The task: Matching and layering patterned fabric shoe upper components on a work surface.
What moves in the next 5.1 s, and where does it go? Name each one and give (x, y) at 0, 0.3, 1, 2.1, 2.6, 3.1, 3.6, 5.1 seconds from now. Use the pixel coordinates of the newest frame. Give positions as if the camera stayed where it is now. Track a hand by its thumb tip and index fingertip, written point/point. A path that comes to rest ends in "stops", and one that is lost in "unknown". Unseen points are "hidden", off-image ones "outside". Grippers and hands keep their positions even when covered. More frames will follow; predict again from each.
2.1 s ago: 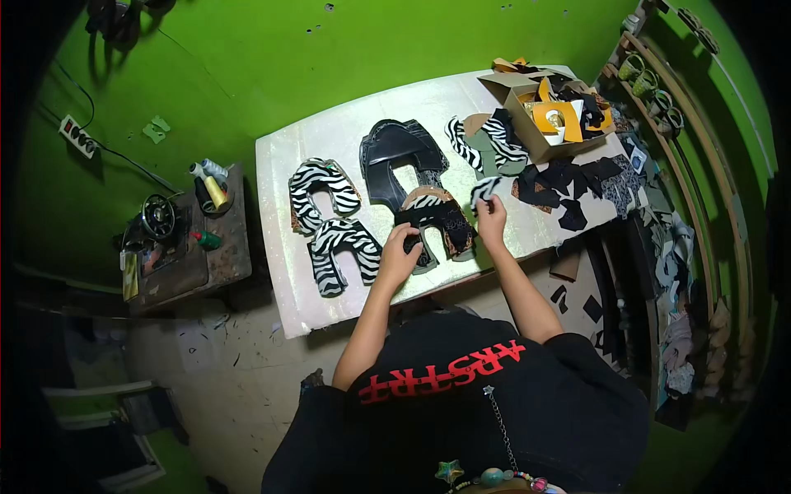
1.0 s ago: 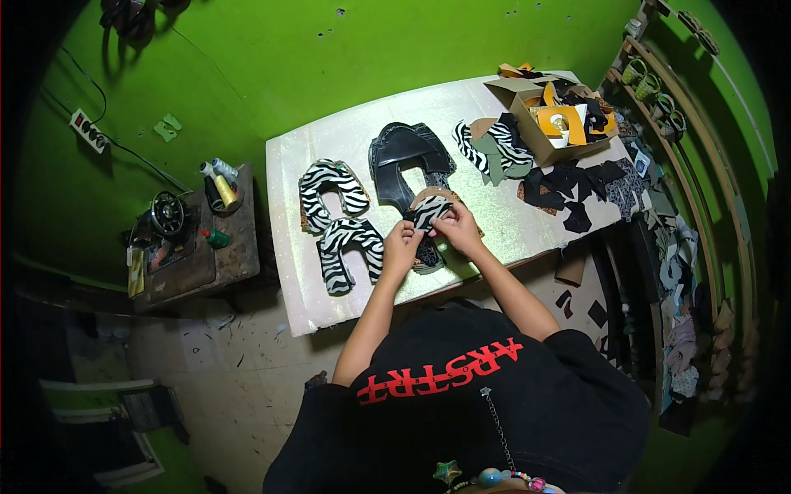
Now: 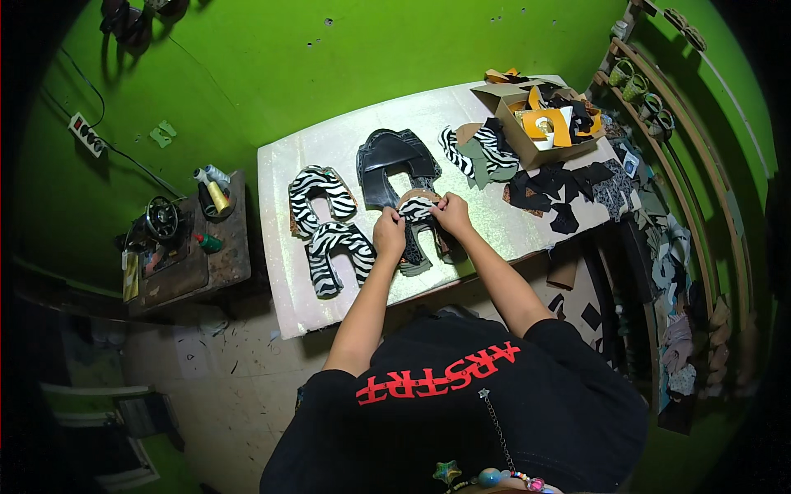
black fabric upper piece: (524, 191) (524, 191) (524, 191) (517, 198) (511, 198) (437, 198) (427, 217) (439, 225)
left hand: (403, 219)/(395, 219) (407, 228)/(402, 223) (424, 250)/(416, 230) (427, 234)/(424, 222) (416, 229)/(414, 217) (404, 200)/(393, 184) (411, 232)/(412, 228) (420, 214)/(412, 225)
right hand: (431, 212)/(443, 211) (443, 210)/(447, 204) (516, 216)/(528, 199) (513, 226)/(517, 210) (515, 198)/(515, 188) (440, 196)/(439, 179) (436, 199)/(442, 198) (486, 179)/(496, 165)

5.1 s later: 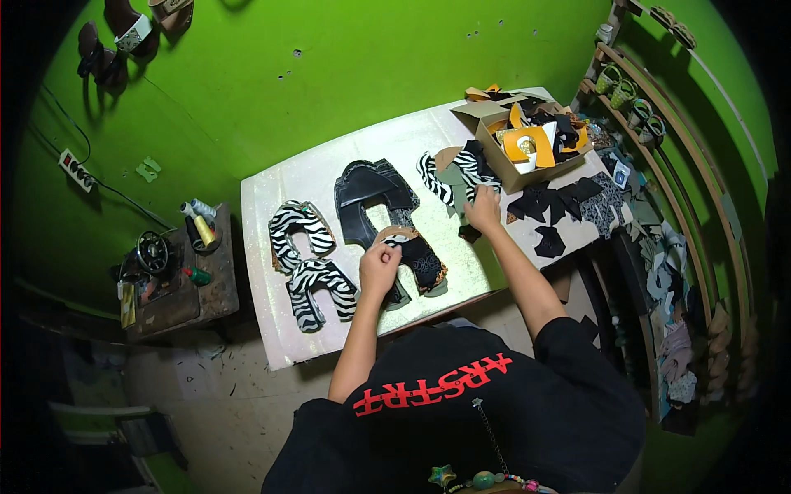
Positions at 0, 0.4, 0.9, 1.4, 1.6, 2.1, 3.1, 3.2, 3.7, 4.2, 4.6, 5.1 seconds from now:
zebra-print curved fabric piece: (473, 169) (473, 169) (475, 164) (439, 219) (421, 234) (400, 249) (428, 236) (430, 236) (442, 234) stops
leopard-print upper piece with brown backing: (471, 231) (471, 231) (471, 231) (471, 231) (471, 231) (471, 231) (471, 231) (471, 231) (480, 216) (480, 218) (475, 241) (464, 244)
small black fabric piece: (550, 243) (550, 243) (550, 243) (550, 243) (550, 243) (550, 243) (550, 243) (550, 243) (550, 243) (554, 238) (531, 238) (509, 240)
left hand: (397, 249)/(390, 259) (411, 260)/(401, 251) (404, 259)/(400, 250) (413, 249)/(409, 249) (397, 254)/(395, 256) (372, 261)/(370, 268) (385, 244)/(382, 259) (406, 232)/(403, 246) (463, 243)/(461, 226) (466, 223)/(464, 227) (470, 220)/(471, 222) (463, 219)/(462, 223)
right hand: (467, 205)/(478, 189) (477, 196)/(480, 180) (475, 183)/(478, 178) (429, 228)/(427, 208) (422, 236)/(421, 231) (404, 246)/(408, 238) (450, 232)/(451, 221) (467, 228)/(468, 217) (512, 225)/(513, 208) (549, 233)/(566, 222) (520, 233)/(524, 227) (517, 217)/(522, 202)

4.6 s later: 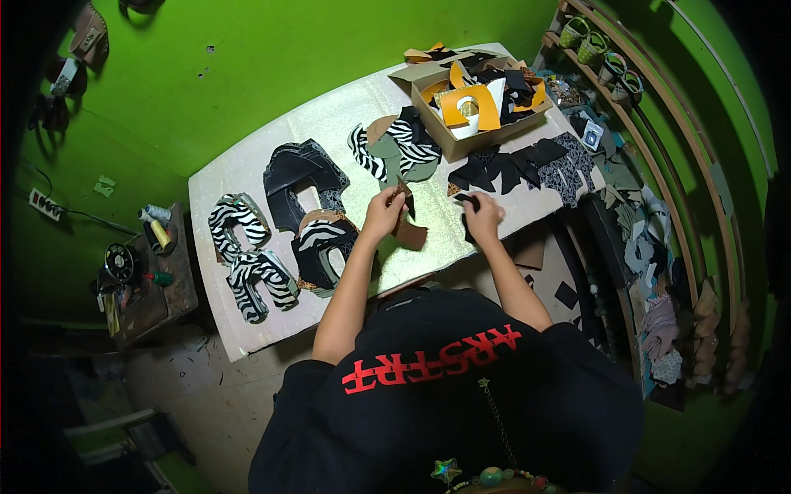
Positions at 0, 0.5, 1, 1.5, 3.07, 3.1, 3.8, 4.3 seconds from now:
leopard-print upper piece with brown backing: (407, 219) (389, 226) (372, 194) (356, 207) (343, 210) (342, 211) (350, 218) (327, 236)
small black fabric piece: (470, 212) (429, 218) stops
black fabric upper piece: (481, 170) (481, 169) (459, 160) (425, 137) (378, 183) stops
left hand: (403, 196)/(406, 197) (390, 197)/(391, 200) (371, 197)/(370, 188) (353, 196)/(348, 188) (340, 198)/(337, 185) (337, 197)/(334, 186) (347, 200)/(347, 201) (311, 246)/(304, 239)
right hand: (466, 204)/(471, 197) (464, 186)/(469, 169) (462, 155)/(464, 154) (441, 123)/(444, 120) (397, 196)/(396, 180) (399, 197)/(398, 182) (362, 184)/(346, 190) (346, 233)/(351, 225)

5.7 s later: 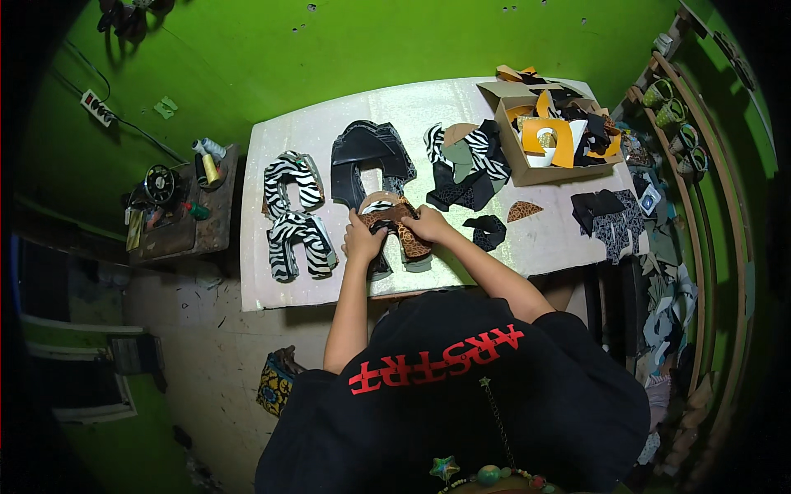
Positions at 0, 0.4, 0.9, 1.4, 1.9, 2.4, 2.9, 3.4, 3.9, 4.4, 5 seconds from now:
leopard-print upper piece with brown backing: (391, 219) (404, 235) stops
tan half-round piece: (457, 132) (457, 132) (457, 132) (458, 133) (435, 124) (386, 180) (373, 205) (375, 205) (380, 203) (373, 203) (373, 203)
left hand: (385, 232)/(353, 212) (414, 216)/(380, 188) unknown
right hand: (402, 220)/(419, 219) (442, 168)/(451, 163) (463, 162)/(459, 148) (465, 158)/(457, 145) (447, 146)/(442, 131) (393, 201)/(392, 196) (393, 209)/(392, 195) (392, 208)/(398, 196) (422, 203)/(423, 200) (477, 195)/(474, 177) (457, 165)/(459, 164)

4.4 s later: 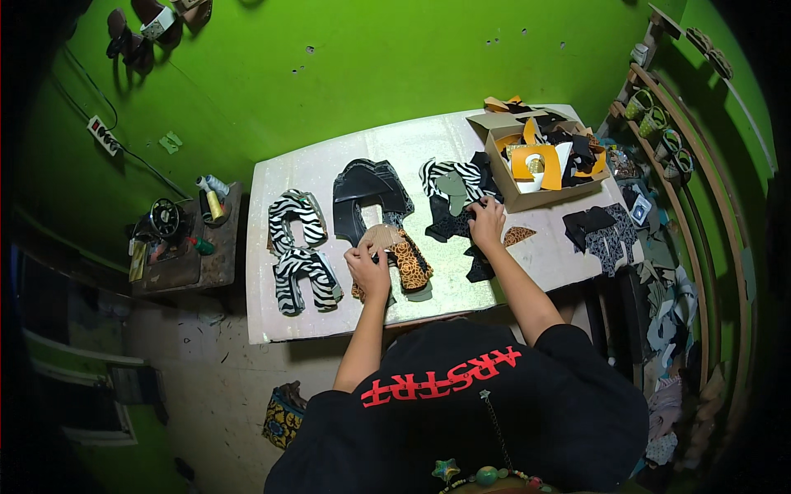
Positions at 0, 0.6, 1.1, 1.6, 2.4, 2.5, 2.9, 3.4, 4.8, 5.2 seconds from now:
black fabric upper piece: (446, 222) (446, 216) (429, 231) (386, 236) (387, 245) (375, 252) (380, 254) (382, 258) (391, 268) (391, 268)
zebra-print piece with green backing: (450, 186) (450, 186) (450, 186) (450, 186) (450, 186) (450, 186) (450, 186) (450, 186) (459, 188) (405, 213)
left hand: (379, 251)/(369, 246) (387, 235)/(384, 233) (412, 236)/(409, 216) (384, 236)/(385, 235) (380, 257)/(376, 246) (364, 252)/(376, 245) (367, 262)/(366, 267) (365, 266)/(349, 263) (416, 244)/(394, 222) (413, 225)/(414, 219)
right hand: (473, 225)/(469, 207) (452, 197)/(454, 196) (417, 217)/(420, 211) (414, 209)/(426, 199) (409, 236)/(407, 230) (401, 238)/(398, 234) (401, 241)/(413, 238) (400, 247)/(409, 235) (478, 189)/(481, 189) (413, 233)/(413, 229)

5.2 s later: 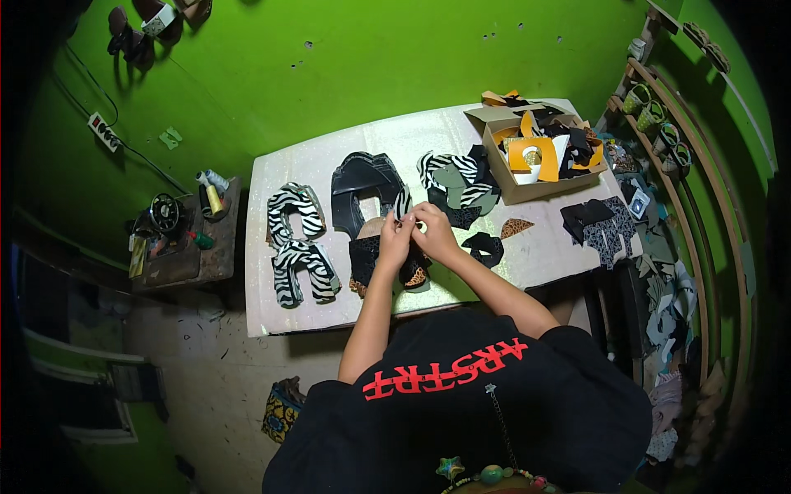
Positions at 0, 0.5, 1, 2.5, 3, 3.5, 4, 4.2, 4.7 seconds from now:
black patterned fabric upper piece: (459, 214) (459, 214) (459, 214) (452, 213) (450, 211) (461, 178) (445, 199) (436, 187) (429, 219)
zebra-print piece with green backing: (402, 204) (384, 230) (379, 241) (420, 232) (420, 232) (420, 232) hidden hidden hidden
left hand: (410, 216)/(411, 211) (380, 239)/(376, 229) (368, 251)/(354, 247) (425, 241)/(406, 217) (430, 252)/(412, 222) (431, 236)/(413, 209) (448, 235)/(440, 224) (440, 221)/(439, 221) (429, 220)/(425, 219)
right hand: (410, 225)/(410, 221) (404, 228)/(404, 221) (399, 241)/(402, 232) (471, 219)/(473, 205) (464, 219)/(471, 212) (450, 181)/(457, 168) (433, 192)/(433, 157) (452, 157)/(446, 153) (434, 195)/(435, 200)

